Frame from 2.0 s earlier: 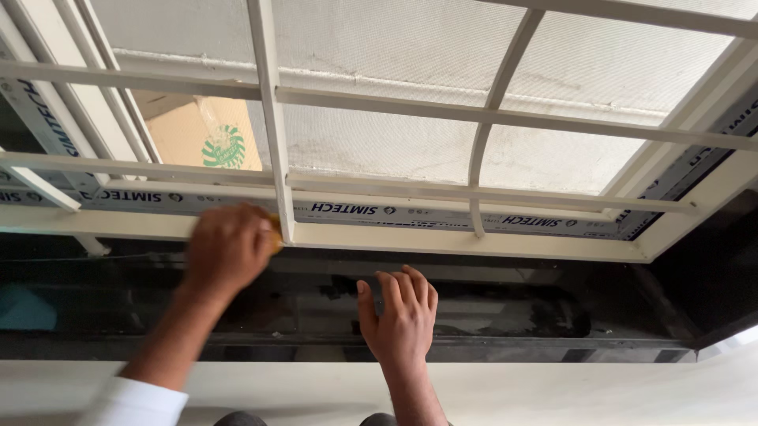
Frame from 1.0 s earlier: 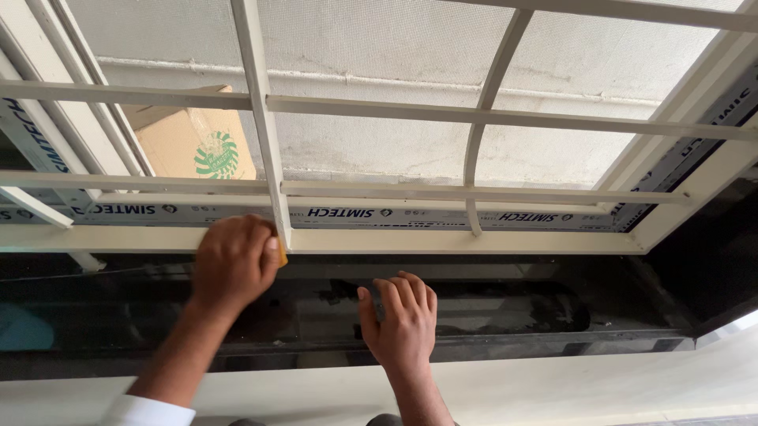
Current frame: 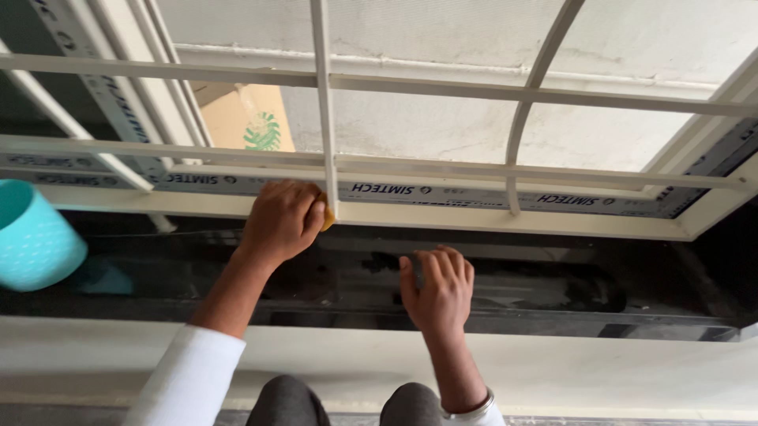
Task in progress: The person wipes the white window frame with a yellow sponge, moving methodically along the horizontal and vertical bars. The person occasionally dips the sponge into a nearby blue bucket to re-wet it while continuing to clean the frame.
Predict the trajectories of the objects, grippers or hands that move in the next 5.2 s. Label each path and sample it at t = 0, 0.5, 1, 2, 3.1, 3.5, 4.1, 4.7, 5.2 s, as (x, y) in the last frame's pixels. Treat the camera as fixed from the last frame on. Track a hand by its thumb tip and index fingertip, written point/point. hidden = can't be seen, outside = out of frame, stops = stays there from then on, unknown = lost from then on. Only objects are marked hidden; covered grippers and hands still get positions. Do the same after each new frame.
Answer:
yellow sponge cloth: (324, 214) (204, 200) (320, 212) (312, 214) (234, 210) (226, 211) (198, 205) (137, 182) (289, 159)
left hand: (322, 203)/(316, 202) (197, 190)/(196, 184) (323, 204)/(316, 201) (311, 209)/(302, 205) (242, 233)/(221, 197) (233, 235)/(221, 195) (207, 219)/(184, 200) (152, 195)/(130, 198) (300, 179)/(288, 163)

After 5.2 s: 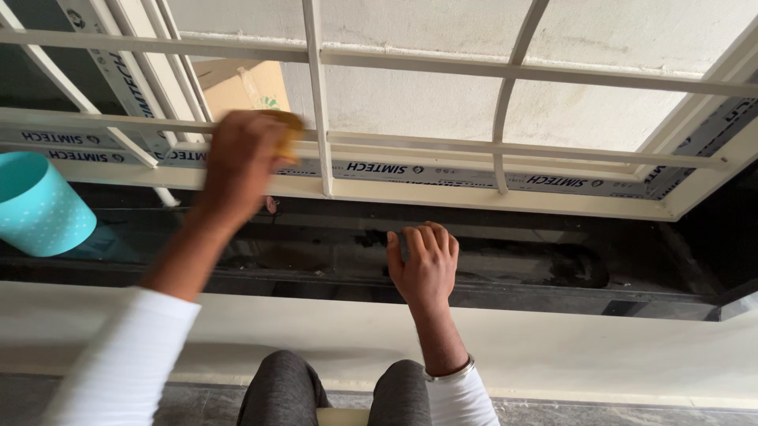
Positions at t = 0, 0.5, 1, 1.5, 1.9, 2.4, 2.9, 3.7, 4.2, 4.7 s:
yellow sponge cloth: (282, 133) (140, 116) (278, 130) (256, 180) (107, 68) (104, 41) (78, 13) (94, 18) (90, 23) (94, 28)
left hand: (292, 153)/(280, 135) (146, 135)/(118, 112) (289, 149)/(271, 130) (262, 195)/(240, 162) (124, 102)/(96, 71) (117, 75)/(101, 49) (100, 54)/(84, 15) (142, 74)/(109, 22) (160, 100)/(117, 37) (159, 108)/(123, 40)

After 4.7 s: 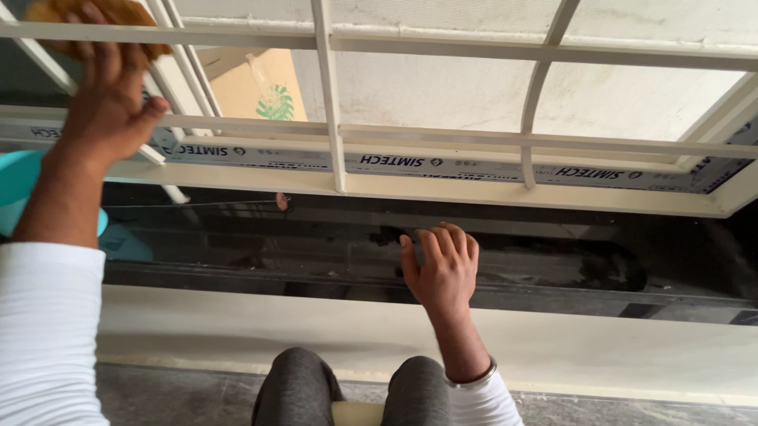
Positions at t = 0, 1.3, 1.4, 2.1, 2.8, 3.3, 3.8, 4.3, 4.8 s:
yellow sponge cloth: (101, 24) (86, 2) (81, 6) (106, 33) (83, 23) (103, 7) (133, 63) (136, 71) (147, 72)
left hand: (169, 105)/(131, 35) (169, 67)/(109, 2) (168, 75)/(111, 13) (184, 114)/(142, 47) (178, 106)/(124, 41) (198, 95)/(140, 17) (195, 132)/(144, 79) (205, 117)/(153, 73) (191, 122)/(158, 90)
right hand: (407, 236)/(420, 236) (407, 237)/(420, 240) (405, 238)/(418, 240) (403, 241)/(415, 242) (400, 244)/(410, 247) (407, 241)/(417, 250) (414, 244)/(422, 248) stops

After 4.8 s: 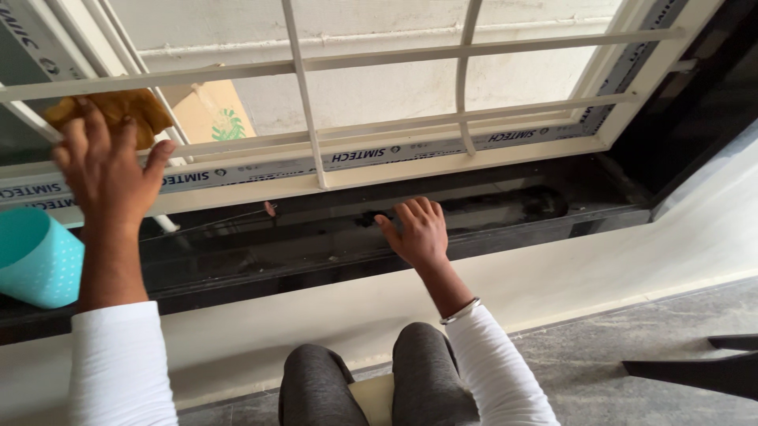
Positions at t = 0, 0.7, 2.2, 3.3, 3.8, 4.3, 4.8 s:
yellow sponge cloth: (115, 114) (146, 135) (99, 125) (81, 136) (99, 133) (122, 143) (130, 146)
left hand: (167, 152)/(126, 128) (128, 158)/(121, 139) (110, 165)/(95, 151) (97, 161)/(102, 174) (106, 142)/(97, 135) (121, 136)/(100, 139) (116, 148)/(105, 140)
right hand: (378, 215)/(397, 214) (381, 213)/(398, 214) (379, 212)/(393, 216) (380, 213)/(394, 213) (380, 213)/(394, 214) (175, 216)/(161, 194) (143, 223)/(119, 168)

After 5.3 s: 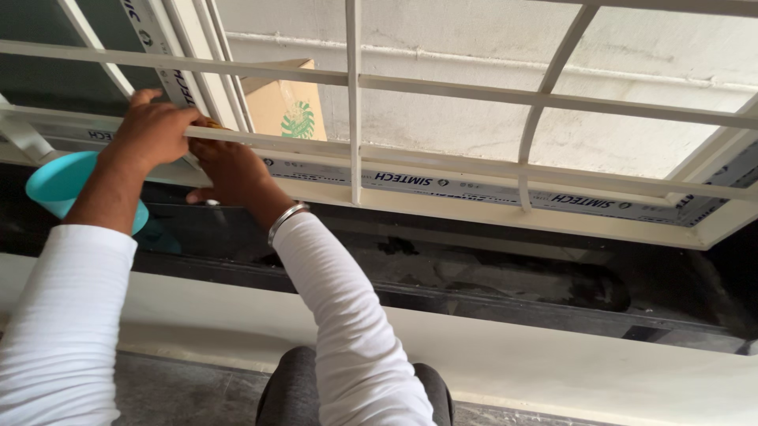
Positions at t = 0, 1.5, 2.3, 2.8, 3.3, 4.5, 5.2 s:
yellow sponge cloth: (207, 124) (319, 141) (291, 142) (252, 136) (342, 159) (353, 161) (429, 159)
left hand: (185, 137)/(197, 121) (228, 158)/(196, 131) (206, 124)/(190, 136) (202, 117)/(196, 123) (215, 134)/(201, 125) (341, 167)/(362, 155) (310, 166)/(295, 168)
right hand: (189, 205)/(197, 142) (265, 188)/(305, 163) (241, 188)/(271, 146) (197, 184)/(233, 158) (268, 192)/(322, 183) (373, 200)/(373, 203) (429, 178)/(436, 169)

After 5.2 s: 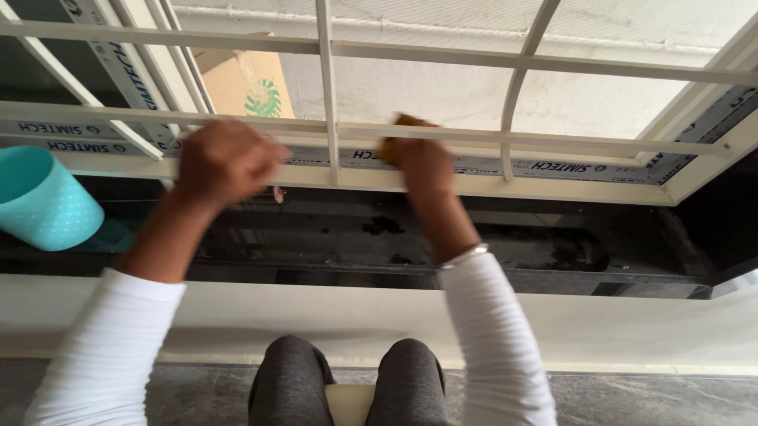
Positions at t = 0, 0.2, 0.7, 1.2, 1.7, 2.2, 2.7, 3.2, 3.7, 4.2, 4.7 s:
yellow sponge cloth: (405, 134) (459, 140) (330, 135) (465, 140) (354, 134) (467, 141) (373, 137) (461, 145) (470, 144) (495, 155) (509, 158)
left hand: (283, 147)/(267, 151) (205, 87)/(193, 107) (224, 91)/(212, 130) (223, 89)/(211, 131) (217, 94)/(200, 133) (215, 95)/(200, 129) (215, 93)/(202, 127) (239, 118)/(226, 115) (432, 173)/(454, 162) (472, 175)/(489, 173) (472, 180)/(499, 181)
right hand: (407, 154)/(414, 143) (461, 161)/(471, 140) (338, 148)/(347, 134) (459, 157)/(476, 146) (347, 153)/(352, 136) (447, 157)/(465, 145) (367, 157)/(375, 144) (449, 162)/(455, 157) (445, 176)/(454, 159) (539, 166)/(525, 159) (517, 160)/(518, 136)

